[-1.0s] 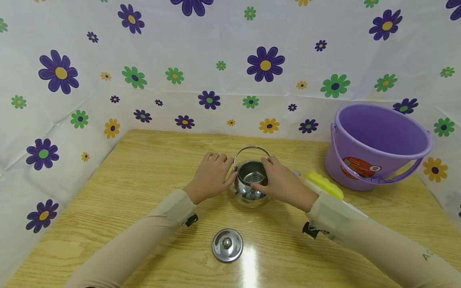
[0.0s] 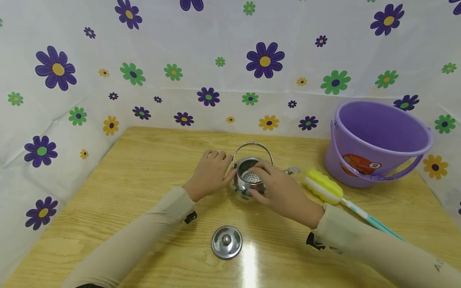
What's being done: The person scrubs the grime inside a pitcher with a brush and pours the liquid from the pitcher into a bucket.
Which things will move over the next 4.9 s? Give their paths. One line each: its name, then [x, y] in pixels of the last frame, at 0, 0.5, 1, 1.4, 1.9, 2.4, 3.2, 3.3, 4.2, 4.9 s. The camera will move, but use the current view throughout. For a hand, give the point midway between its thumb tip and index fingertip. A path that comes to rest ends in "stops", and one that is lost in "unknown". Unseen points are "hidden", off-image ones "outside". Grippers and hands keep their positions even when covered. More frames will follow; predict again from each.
round steel teapot lid: [226, 242] [226, 242] [226, 243] [225, 243] [225, 243] [233, 230] [257, 162] [256, 163] [252, 169] [252, 170]
right hand: [240, 179] [218, 230] [218, 238] [217, 239] [218, 240] [226, 226] [247, 162] [246, 163] [243, 168] [241, 169]

